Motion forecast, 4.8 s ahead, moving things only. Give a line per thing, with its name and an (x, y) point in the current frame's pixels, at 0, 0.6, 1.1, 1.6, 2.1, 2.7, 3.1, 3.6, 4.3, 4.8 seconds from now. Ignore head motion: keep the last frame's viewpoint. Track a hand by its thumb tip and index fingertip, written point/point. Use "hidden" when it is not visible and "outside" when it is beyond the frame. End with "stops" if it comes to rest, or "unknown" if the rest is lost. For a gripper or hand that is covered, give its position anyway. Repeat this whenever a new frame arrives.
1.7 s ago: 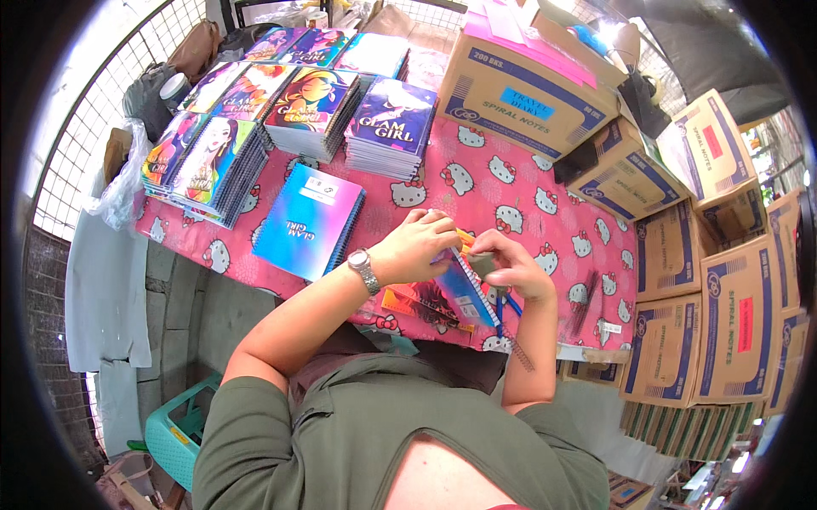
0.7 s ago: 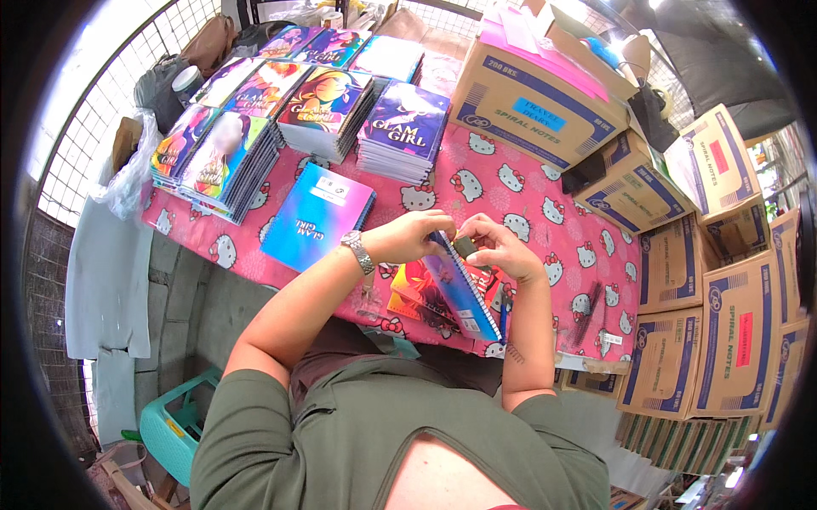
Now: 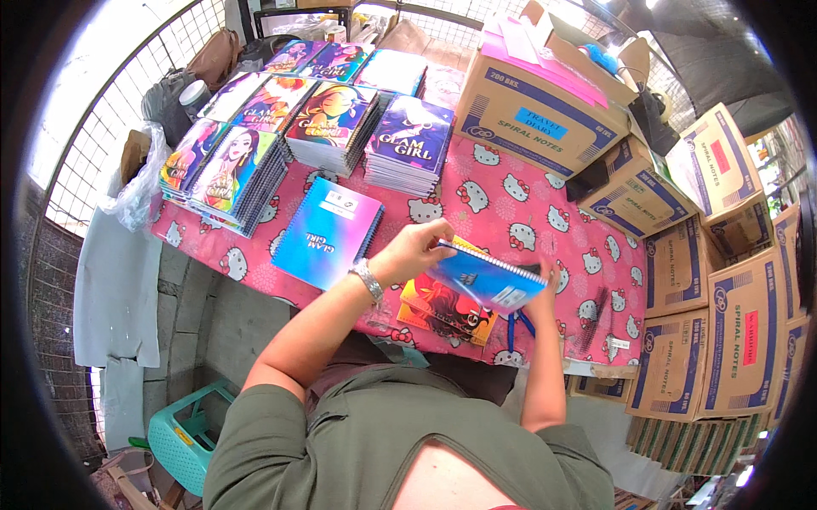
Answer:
blue and orange Glam Girl notebook: (486, 278) (478, 262) (495, 267) (497, 263) (323, 174) (330, 239) stops
blue and orange Glam Girl notebook: (447, 303) (447, 303) (447, 303) (447, 303) (447, 303) (447, 303) (447, 303) (475, 285) (518, 262) (496, 254)
blue-handled pliers: (516, 323) (477, 292) (466, 308) (465, 305) (520, 316) (564, 322) stops
black spiral coil: (494, 260) (493, 238) (497, 254) (498, 253) (417, 254) (354, 255) (364, 248) stops
black spiral coil: hidden hidden hidden hidden hidden (599, 301) (605, 307) (548, 299) (533, 316) (529, 302)
left hand: (452, 252)/(448, 242) (446, 248)/(442, 241) (444, 260)/(450, 252) (445, 267)/(452, 254) (393, 210)/(403, 200) (328, 235)/(313, 207) (429, 290)/(434, 266) (432, 323)/(444, 317) (479, 274)/(488, 263) (484, 282)/(501, 273)
right hand: (517, 281)/(541, 262) (461, 310)/(484, 278) (458, 307)/(450, 289) (456, 316)/(479, 282) (499, 329)/(518, 309) (590, 316)/(599, 315) (609, 313)/(612, 307) (535, 314)/(530, 306) (517, 324)/(530, 297) (528, 308)/(527, 283)

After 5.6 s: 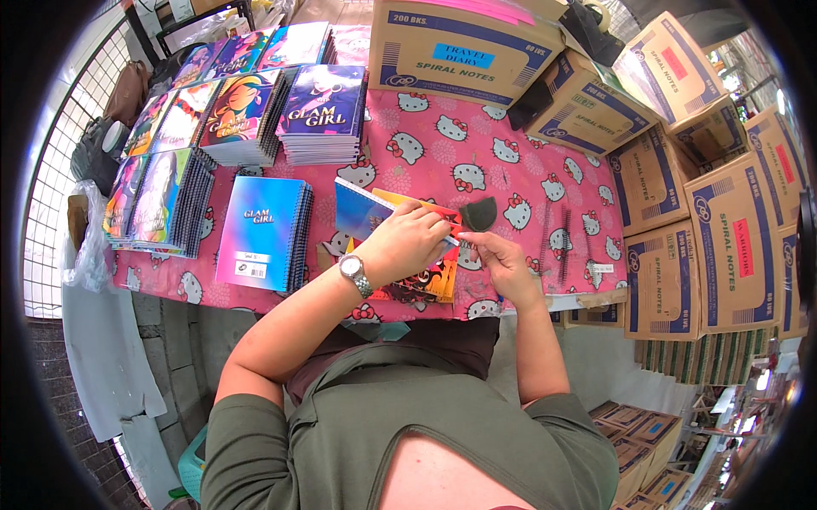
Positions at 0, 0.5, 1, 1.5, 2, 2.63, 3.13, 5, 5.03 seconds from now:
blue and orange Glam Girl notebook: (387, 219) (386, 221) (385, 229) (384, 231) (385, 232) (399, 249) (403, 256) (398, 268) (397, 267)
dark green rubber pad: (479, 213) (479, 213) (479, 213) (479, 213) (476, 216) (464, 272) (440, 260) (398, 231) (408, 233)
black spiral coil: (492, 252) (491, 259) (491, 263) (491, 265) (469, 290) (469, 306) (452, 298) (420, 279) (414, 277)
left hand: (442, 245)/(442, 233) (440, 251)/(441, 240) (441, 257)/(442, 246) (442, 266)/(446, 254) (425, 275)/(427, 256) (431, 289)/(430, 260) (406, 262)/(404, 237) (378, 240)/(383, 219) (378, 239)/(382, 218)
right hand: (477, 246)/(463, 236) (473, 257)/(459, 242) (455, 265)/(458, 248) (457, 268)/(466, 247) (473, 230)/(475, 208) (471, 296)/(450, 268) (471, 291)/(440, 257) (422, 247)/(397, 219) (428, 248)/(398, 219)

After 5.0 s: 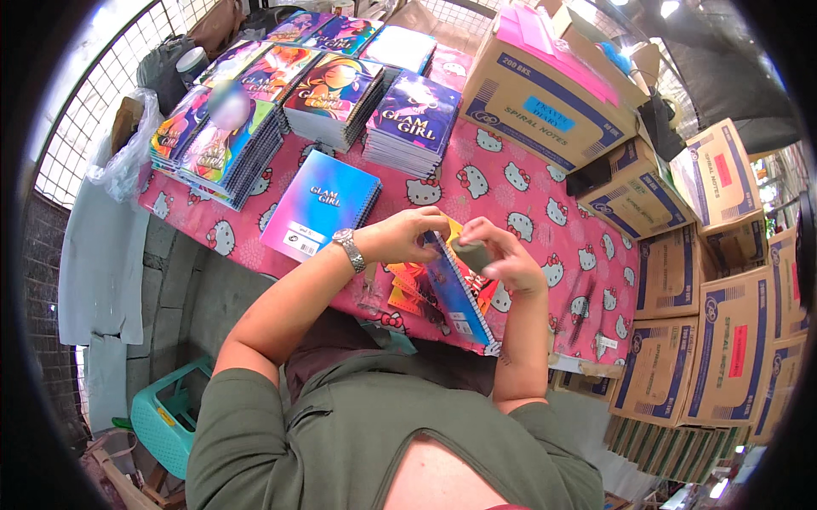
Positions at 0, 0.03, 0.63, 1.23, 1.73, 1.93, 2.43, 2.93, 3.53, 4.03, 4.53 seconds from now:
blue and orange Glam Girl notebook: (456, 288) (456, 287) (482, 246) (485, 231) (436, 215) (331, 199) (325, 207) stops
blue and orange Glam Girl notebook: (421, 287) (421, 287) (421, 287) (421, 287) (421, 287) (421, 287) (421, 287) (486, 246) (489, 232) stops
blue-handled pliers: hidden hidden hidden (464, 267) (487, 291) (509, 314) (516, 316) stops
dark green rubber pad: (471, 255) (482, 260) (523, 258) stops
black spiral coil: (475, 303) (473, 300) (489, 232) (484, 219) (429, 179) (294, 173) (290, 187) stops
black spiral coil: hidden hidden hidden hidden hidden (568, 303) (583, 292) (521, 295) (531, 293) (530, 303) (538, 299)
left hand: (434, 257)/(444, 239) (434, 256)/(444, 238) (445, 238)/(440, 229) (441, 235)/(438, 225) (373, 212)/(374, 200) (274, 207)/(273, 194) (426, 297)/(440, 286) (473, 279)/(484, 271) (491, 282)/(496, 267) (490, 282)/(493, 269) (497, 284)/(510, 273)
right hand: (479, 276)/(462, 244) (486, 278)/(466, 244) (514, 295)/(541, 276) (439, 281)/(461, 246) (472, 298)/(483, 274) (514, 310)/(528, 295) (578, 293)/(582, 287) (514, 303)/(516, 284) (516, 290)/(519, 278) (517, 292)/(512, 279) (513, 292)/(521, 279)

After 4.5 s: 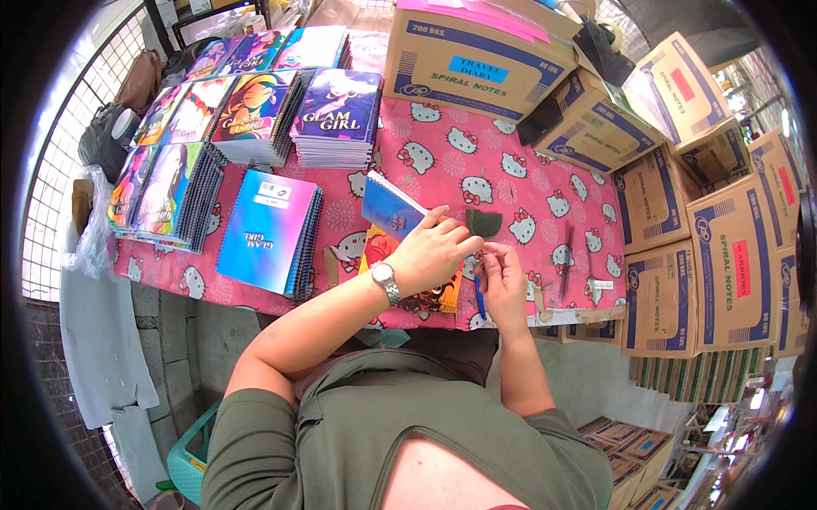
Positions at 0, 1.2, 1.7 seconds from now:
blue and orange Glam Girl notebook: (407, 219) (409, 243) (410, 255)
dark green rubber pad: (484, 223) (472, 264) (468, 253)
black spiral coil: (503, 264) (485, 314) (481, 316)
left hand: (461, 257)/(471, 243) (445, 279)/(447, 252) (429, 269)/(430, 247)
right hand: (478, 261)/(484, 245) (489, 282)/(469, 257) (474, 274)/(460, 249)

